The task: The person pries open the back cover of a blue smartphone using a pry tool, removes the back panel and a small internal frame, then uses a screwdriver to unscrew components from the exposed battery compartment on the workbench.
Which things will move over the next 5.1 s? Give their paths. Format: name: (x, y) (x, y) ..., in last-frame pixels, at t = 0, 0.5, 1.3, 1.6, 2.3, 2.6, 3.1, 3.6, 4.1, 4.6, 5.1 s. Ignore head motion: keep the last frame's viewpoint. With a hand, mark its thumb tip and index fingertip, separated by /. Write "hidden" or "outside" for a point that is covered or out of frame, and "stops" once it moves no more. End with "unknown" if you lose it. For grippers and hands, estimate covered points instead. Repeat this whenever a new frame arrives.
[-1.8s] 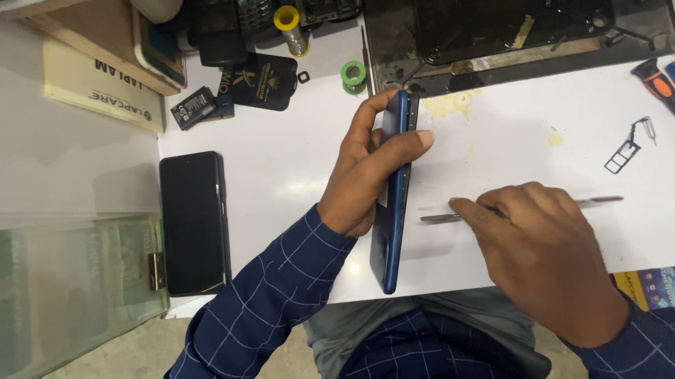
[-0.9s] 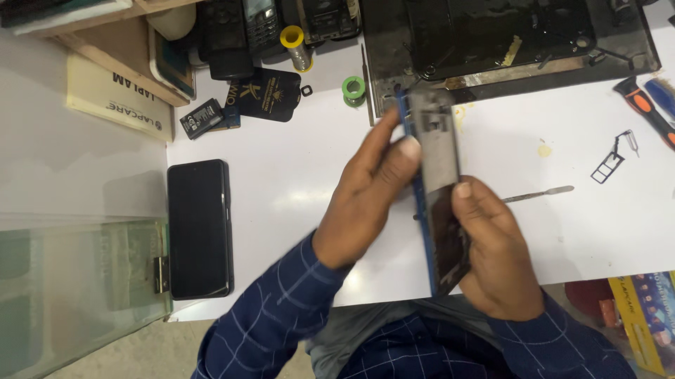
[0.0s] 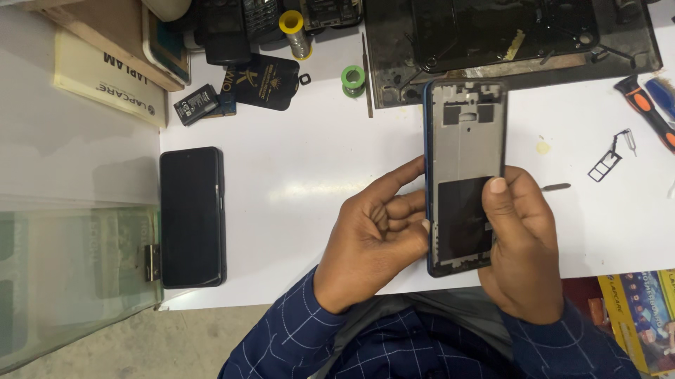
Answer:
smartphone body with exposed battery: (465, 177) (473, 179) (476, 170) (477, 173) (473, 171) (438, 198) (456, 170) (471, 185) (476, 138) (455, 179) (444, 192)
blue phone back cover: (429, 177) (436, 177) (448, 166) (455, 166) (458, 171) (425, 198) (435, 176) (438, 190) (457, 150) (460, 178) (466, 198)
left hand: (434, 232)/(427, 160) (436, 240)/(429, 170) (428, 258)/(439, 200) (437, 250)/(444, 203) (447, 267)/(433, 188) (414, 175)/(430, 140) (455, 225)/(421, 113) (445, 261)/(440, 134) (483, 194)/(429, 99) (429, 147)/(428, 129) (422, 176)/(482, 197)
right hand: (501, 179)/(473, 179) (504, 184)/(478, 183) (510, 178)/(474, 182) (505, 184)/(467, 183) (496, 178)/(467, 186) (463, 186)/(438, 202) (522, 182)/(486, 112) (487, 245)/(473, 113) (525, 160)/(501, 119) (544, 138)/(498, 132) (512, 135)/(475, 138)

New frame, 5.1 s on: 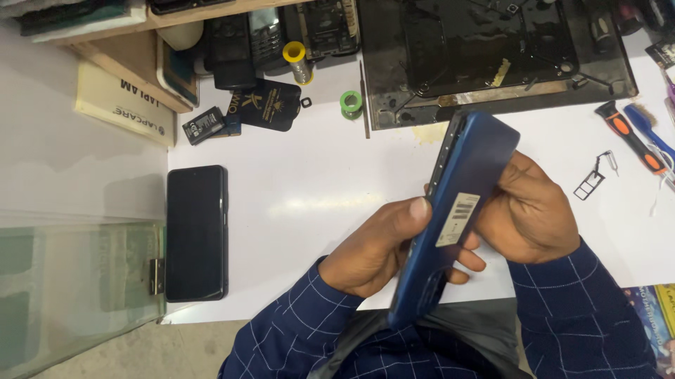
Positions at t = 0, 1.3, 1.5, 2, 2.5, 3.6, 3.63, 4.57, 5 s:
smartphone body with exposed battery: (435, 208) (396, 176) (398, 175) (397, 174) (393, 171) (395, 196) (394, 196) (398, 203) (372, 205)
blue phone back cover: (456, 214) (421, 174) (424, 174) (426, 170) (425, 168) (406, 188) (405, 188) (418, 190) (379, 201)
left hand: (413, 194)/(470, 213) (414, 171)/(388, 163) (414, 172)/(385, 164) (423, 175)/(377, 165) (426, 178)/(375, 162) (396, 192)/(392, 170) (396, 192)/(392, 170) (410, 208)/(400, 169) (318, 177)/(390, 148)
right hand: (497, 156)/(463, 158) (435, 251)/(424, 220) (443, 263)/(433, 230) (443, 263)/(436, 235) (443, 257)/(432, 240) (434, 273)/(418, 220) (435, 273)/(418, 220) (438, 243)/(415, 206) (412, 225)/(423, 193)

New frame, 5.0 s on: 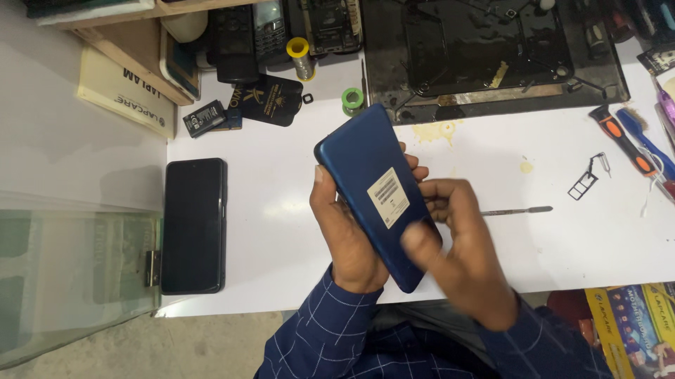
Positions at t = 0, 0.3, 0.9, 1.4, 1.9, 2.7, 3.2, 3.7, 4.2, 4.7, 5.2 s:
smartphone body with exposed battery: (371, 200) (382, 199) (380, 203) (379, 210) (372, 208) (357, 205) (355, 204) (335, 218) (352, 216) (322, 206) (309, 217)
blue phone back cover: (378, 196) (390, 199) (388, 204) (386, 211) (380, 208) (378, 201) (362, 207) (449, 110) hidden hidden hidden
metal pry tool: (494, 213) (494, 213) (494, 213) (494, 213) (494, 213) (494, 213) (494, 213) (494, 213) (494, 213) (468, 211) (517, 213)
left hand: (318, 170)/(390, 144) (321, 175)/(403, 149) (317, 189)/(384, 160) (315, 203)/(383, 165) (305, 205)/(386, 157) (295, 192)/(366, 152) (283, 184)/(360, 146) (260, 187)/(321, 151) (281, 198)/(329, 171) (252, 211)/(271, 175) (282, 245)/(239, 188)
right hand: (410, 220)/(421, 190) (443, 173)/(418, 192) (448, 168)/(415, 197) (445, 168)/(427, 207) (453, 167)/(433, 210) (452, 155)/(436, 209) (386, 286)/(414, 204) (477, 198)/(523, 116) outside (477, 230)/(470, 218) (483, 239)/(495, 231)

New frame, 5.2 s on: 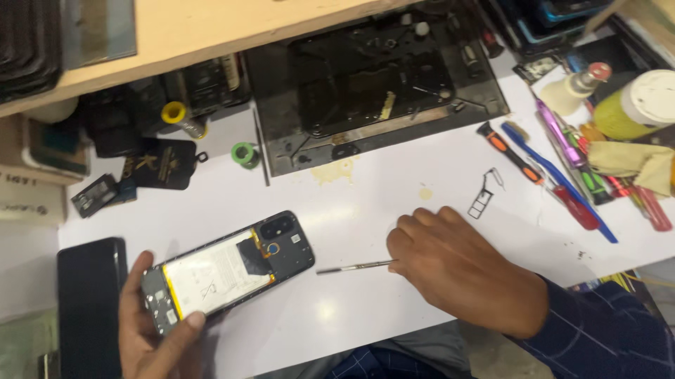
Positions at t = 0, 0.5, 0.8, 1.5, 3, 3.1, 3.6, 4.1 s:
smartphone body with exposed battery: (227, 274) (237, 277) (257, 270) (306, 262) stops
metal pry tool: (385, 263) (394, 263) (387, 262) hidden (524, 139) stops
SIM ejector pin with black tag: (493, 175) (493, 175) (493, 175) (488, 177) (384, 264) (384, 268) (373, 263) (370, 275)
left hand: (197, 312)/(148, 257) (224, 308)/(167, 267) (241, 319)/(195, 266) (285, 318)/(242, 262) (372, 270)/(370, 267) (373, 272)/(369, 273) (367, 274)/(369, 274) (359, 272)/(360, 276)
right hand: (394, 272)/(403, 262) (392, 278)/(410, 267) (403, 270)/(418, 268) (490, 203)/(494, 173) (397, 270)/(395, 268) (391, 276)/(393, 275) (387, 286)/(384, 261) (378, 288)/(375, 272)

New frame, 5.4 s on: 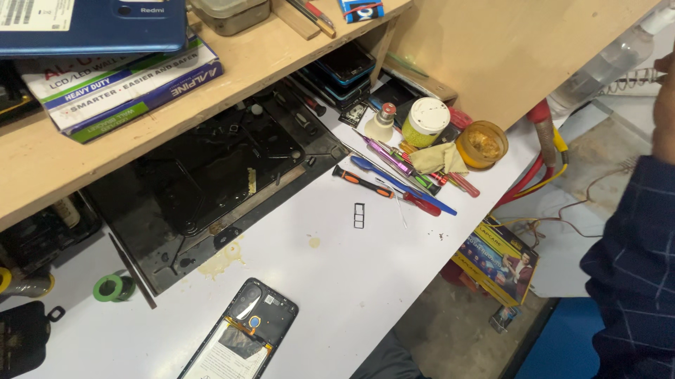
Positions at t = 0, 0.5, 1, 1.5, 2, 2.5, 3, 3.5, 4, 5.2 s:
purple screwdriver: (388, 155) (388, 155) (388, 155) (388, 155) (388, 155) (388, 155) (389, 150) (374, 209) (308, 288) (305, 286)
right hand: (633, 31)/(630, 22) (616, 47)/(615, 38) (551, 112)/(551, 98) (413, 183)/(404, 170) (443, 215)/(444, 197) (428, 203)/(429, 189) (408, 167)/(415, 157) (405, 210)/(406, 204) (329, 270)/(339, 245) (318, 289)/(344, 271)

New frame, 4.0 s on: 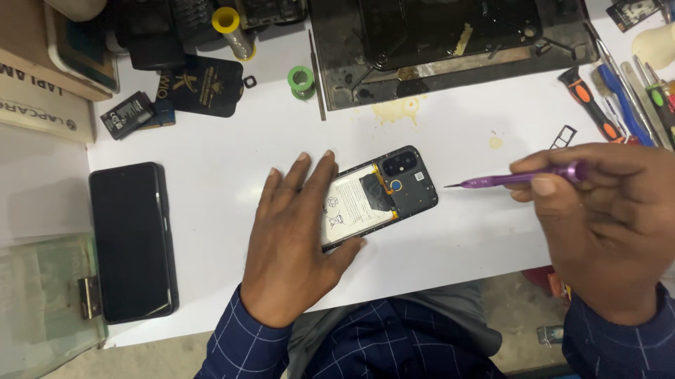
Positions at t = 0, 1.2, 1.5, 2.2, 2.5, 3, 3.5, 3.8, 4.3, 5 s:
purple screwdriver: (519, 178) (485, 180) (449, 187) (471, 161) (458, 176) (461, 177) (455, 181) (462, 178) (451, 180) (476, 176)
right hand: (540, 175)/(567, 155) (485, 192)/(523, 191) (468, 200)/(514, 195) (468, 189)/(495, 145) (483, 186)/(502, 160) (473, 196)/(475, 163) (485, 190)/(475, 171) (485, 194)/(475, 162) (486, 186)/(471, 169) (472, 191)/(474, 159)

